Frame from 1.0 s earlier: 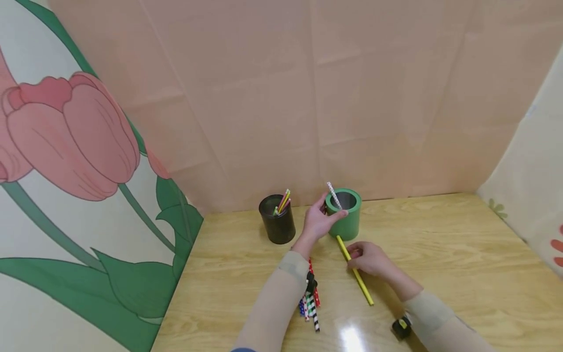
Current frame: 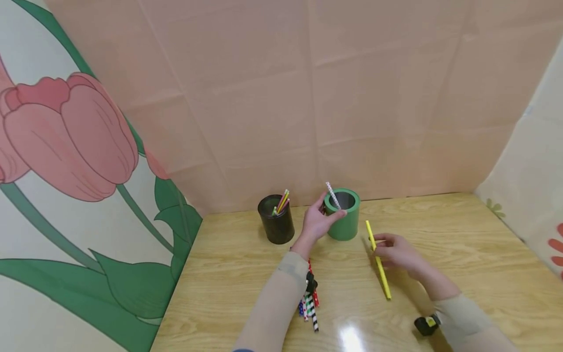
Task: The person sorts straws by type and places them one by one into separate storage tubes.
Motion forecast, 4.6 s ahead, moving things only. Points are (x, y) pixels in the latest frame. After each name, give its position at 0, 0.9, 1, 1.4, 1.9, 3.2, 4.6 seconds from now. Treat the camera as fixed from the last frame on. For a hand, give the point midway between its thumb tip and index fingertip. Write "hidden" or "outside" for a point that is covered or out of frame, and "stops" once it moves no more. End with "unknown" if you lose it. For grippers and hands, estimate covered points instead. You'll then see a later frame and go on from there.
yellow straw: (378, 260) (394, 205) (397, 200) (399, 187) (372, 180) (351, 190) (333, 192)
right hand: (384, 245) (406, 193) (409, 189) (414, 179) (386, 172) (364, 179) (362, 200)

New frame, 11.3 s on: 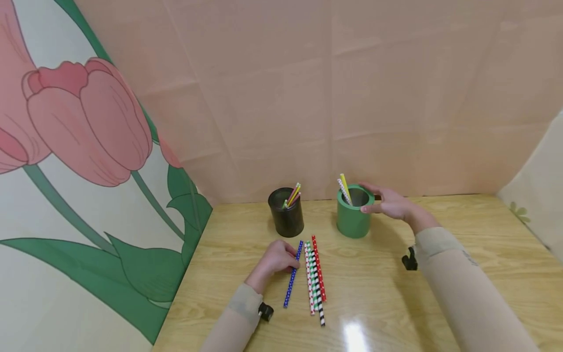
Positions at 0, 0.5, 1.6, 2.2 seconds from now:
blue straw with white dots: (294, 274) (290, 273) (321, 232) (327, 193)
left hand: (309, 261) (306, 259) (332, 221) (334, 185)

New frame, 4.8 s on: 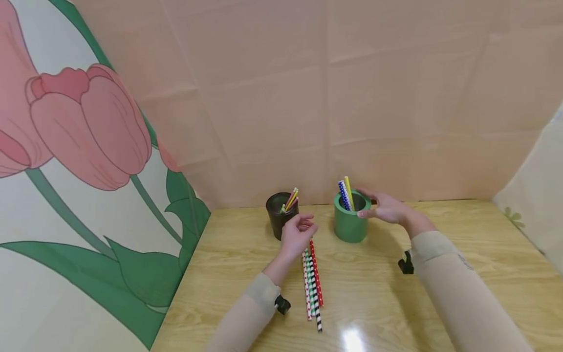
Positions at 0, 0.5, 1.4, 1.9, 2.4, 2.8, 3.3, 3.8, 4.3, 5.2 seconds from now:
white straw with red pattern: (306, 285) (306, 285) (306, 285) (306, 285) (306, 285) (306, 285) (306, 284) (305, 284) (300, 282) (292, 282)
left hand: (326, 222) (316, 241) (309, 256) (315, 263) (315, 264) (314, 264) (316, 263) (314, 264) (309, 264) (307, 266)

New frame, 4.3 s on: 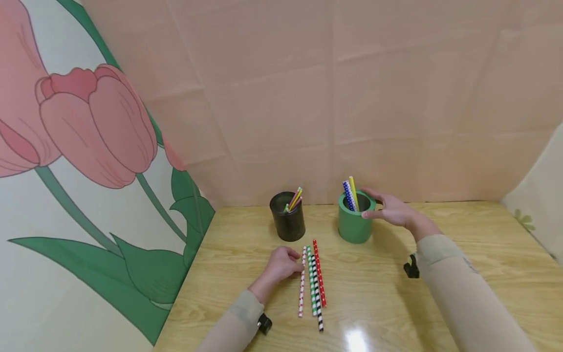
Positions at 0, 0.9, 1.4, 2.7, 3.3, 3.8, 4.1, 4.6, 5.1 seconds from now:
white straw with red pattern: (303, 282) (295, 282) (293, 282) (294, 265) (305, 259) (317, 242) (324, 232) (328, 213) (334, 192)
left hand: (312, 264) (310, 266) (309, 265) (309, 253) (320, 248) (326, 228) (331, 219) (332, 204) (339, 183)

